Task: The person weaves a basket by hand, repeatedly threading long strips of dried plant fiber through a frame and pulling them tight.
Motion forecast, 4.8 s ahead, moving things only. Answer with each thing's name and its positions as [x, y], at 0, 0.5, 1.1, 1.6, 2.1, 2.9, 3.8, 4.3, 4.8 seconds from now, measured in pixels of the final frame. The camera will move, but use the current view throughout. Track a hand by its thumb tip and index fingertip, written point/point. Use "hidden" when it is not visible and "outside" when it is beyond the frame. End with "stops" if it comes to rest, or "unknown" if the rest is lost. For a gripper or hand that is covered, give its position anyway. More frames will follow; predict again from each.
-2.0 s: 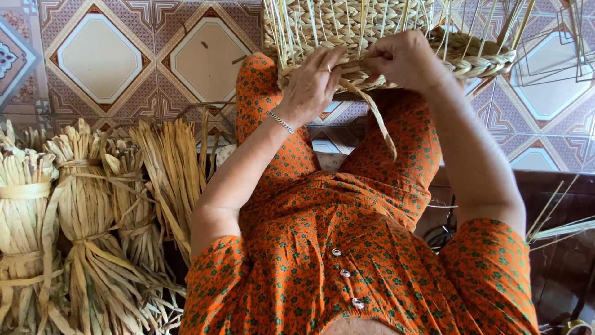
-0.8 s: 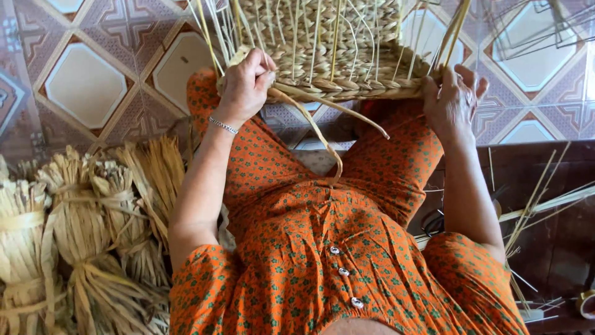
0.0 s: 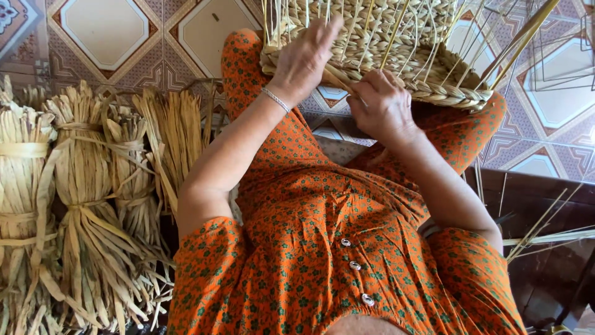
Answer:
woven basket with yellow frame: [372, 45] [370, 38] [375, 36] [367, 43] [346, 48] [352, 48] [363, 45] [368, 43] [372, 46]
short dried fiber strip: [342, 84] [351, 59] [350, 61] hidden hidden hidden hidden hidden hidden
short dried fiber strip: [364, 90] [379, 102] [376, 112] [376, 112] [376, 112] [376, 112] [376, 112] [376, 112] [363, 94]
long dried fiber strip: hidden hidden hidden hidden [163, 169] [267, 126] [501, 96] [457, 92] [453, 113]
left hand: [330, 42]/[342, 21] [332, 81]/[337, 71] [329, 61]/[335, 67] [335, 48]/[330, 26] [169, 128]/[166, 130] [278, 120]/[272, 117] [335, 67]/[339, 68] [334, 74]/[334, 77] [346, 51]/[358, 43]
right hand: [349, 95]/[354, 89] [384, 40]/[385, 51] [354, 55]/[375, 56] [378, 74]/[390, 79] [376, 76]/[383, 79] [322, 109]/[315, 89] [456, 78]/[461, 84] [352, 66]/[367, 68] [369, 108]/[372, 91]

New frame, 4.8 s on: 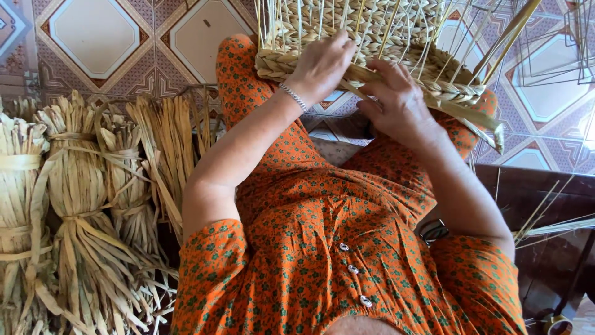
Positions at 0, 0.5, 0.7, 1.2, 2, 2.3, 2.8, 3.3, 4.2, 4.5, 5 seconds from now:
woven basket with yellow frame: [363, 42] [363, 37] [362, 36] [367, 33] [368, 37] [371, 37] [367, 30] [368, 31] [372, 32] [368, 34] [366, 35]
short dried fiber strip: [355, 90] [362, 61] [361, 59] [373, 71] hidden hidden hidden hidden hidden hidden hidden
long dried fiber strip: [444, 106] [467, 123] [376, 90] [403, 122] [403, 122] [439, 95] [380, 3] outside [398, 5] [428, 41] [421, 31]
left hand: [337, 48]/[349, 40] [338, 68]/[351, 64] [343, 65]/[351, 70] [358, 69]/[354, 62] [370, 59]/[373, 60] [357, 78]/[380, 59] [359, 43]/[358, 34] [381, 57]/[368, 69] [379, 15]/[372, 33] [368, 29]/[364, 33] [354, 54]/[359, 64]
right hand: [362, 103]/[364, 87] [385, 54]/[386, 56] [386, 52]/[386, 55] [378, 64]/[393, 65] [400, 138]/[414, 124] [474, 110]/[478, 109] [384, 57]/[381, 46] [386, 41]/[386, 27] [415, 39]/[411, 27] [416, 41]/[406, 46] [430, 64]/[419, 66]

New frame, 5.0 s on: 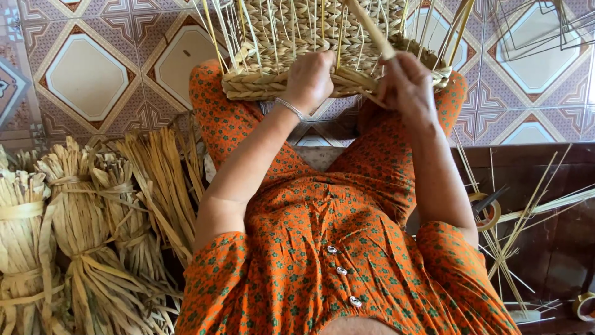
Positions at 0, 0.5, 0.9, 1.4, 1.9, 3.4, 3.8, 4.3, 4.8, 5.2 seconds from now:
woven basket with yellow frame: [327, 45] [327, 50] [325, 51] [326, 45] [329, 49] [327, 46] [330, 46] [328, 46] [322, 53] [304, 51]
long dried fiber strip: [374, 33] [370, 48] [351, 52] [348, 60] [418, 106] hidden [397, 143] [377, 116] [368, 116] [368, 116]
left hand: [320, 64]/[326, 73] [338, 66]/[328, 79] [337, 70]/[326, 81] [334, 71]/[332, 27] [331, 64]/[323, 62] [354, 95]/[348, 85] [354, 87]/[365, 68] [352, 59]/[349, 58] [253, 77]/[257, 68] [139, 172]/[143, 171]
right hand: [388, 63]/[379, 66] [414, 88]/[404, 86] [366, 83]/[375, 77] [408, 95]/[401, 89] [491, 110]/[474, 119] [359, 73]/[363, 75] [374, 78]/[374, 77] [366, 83]/[382, 86] [370, 79]/[379, 80] [373, 88]/[377, 87]

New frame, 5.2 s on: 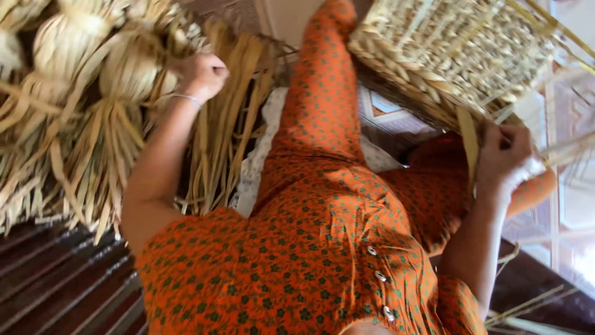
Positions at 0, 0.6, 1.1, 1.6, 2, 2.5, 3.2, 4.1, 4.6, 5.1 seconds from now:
woven basket with yellow frame: [456, 56] [446, 47] [475, 67] [485, 75] [521, 73] [508, 71] [515, 70] [510, 69] [492, 65] [494, 67]
long dried fiber strip: [470, 154] [470, 154] [470, 154] [470, 154] [470, 154] [480, 145] [532, 132] hidden hidden hidden
long dried fiber strip: [218, 98] [255, 83] [408, 154] [487, 172] [563, 189] [551, 194] hidden [502, 155] [516, 160] [541, 142]
left hand: [221, 67]/[224, 69] [260, 84]/[251, 82] [417, 134]/[417, 126] [487, 104]/[495, 99] [482, 113]/[493, 102] [490, 98]/[516, 74] [499, 129]/[512, 125] [499, 105]/[525, 85] [496, 104]/[494, 114] [494, 121]/[511, 125]
right hand: [494, 133]/[498, 134] [500, 134]/[507, 131] [527, 147]/[517, 136] outside [504, 123]/[523, 127] [506, 137]/[517, 133] [567, 148]/[563, 143] [525, 138]/[534, 144] [526, 176]/[552, 170] [594, 153]/outside

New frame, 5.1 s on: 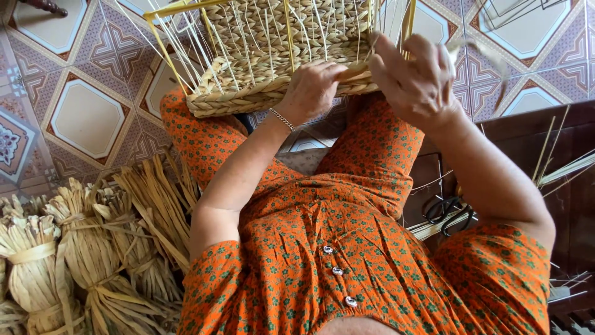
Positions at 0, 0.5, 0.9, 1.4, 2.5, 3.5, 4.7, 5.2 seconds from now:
long dried fiber strip: [361, 70] [364, 66] [371, 65] [361, 65] [370, 85] [370, 69] [383, 91] [383, 65]
left hand: [335, 75]/[348, 68] [339, 83]/[335, 90] [356, 89]/[339, 79] [328, 68]/[329, 74] [336, 76]/[350, 54] [345, 75]/[342, 70] [351, 60]/[357, 58] [372, 81]/[363, 75]
right hand: [374, 58]/[372, 53] [383, 53]/[394, 50] [389, 54]/[382, 71] [357, 61]/[371, 54] [395, 90]/[400, 87] [375, 75]/[395, 61] [400, 95]/[407, 88] [404, 45]/[409, 41]

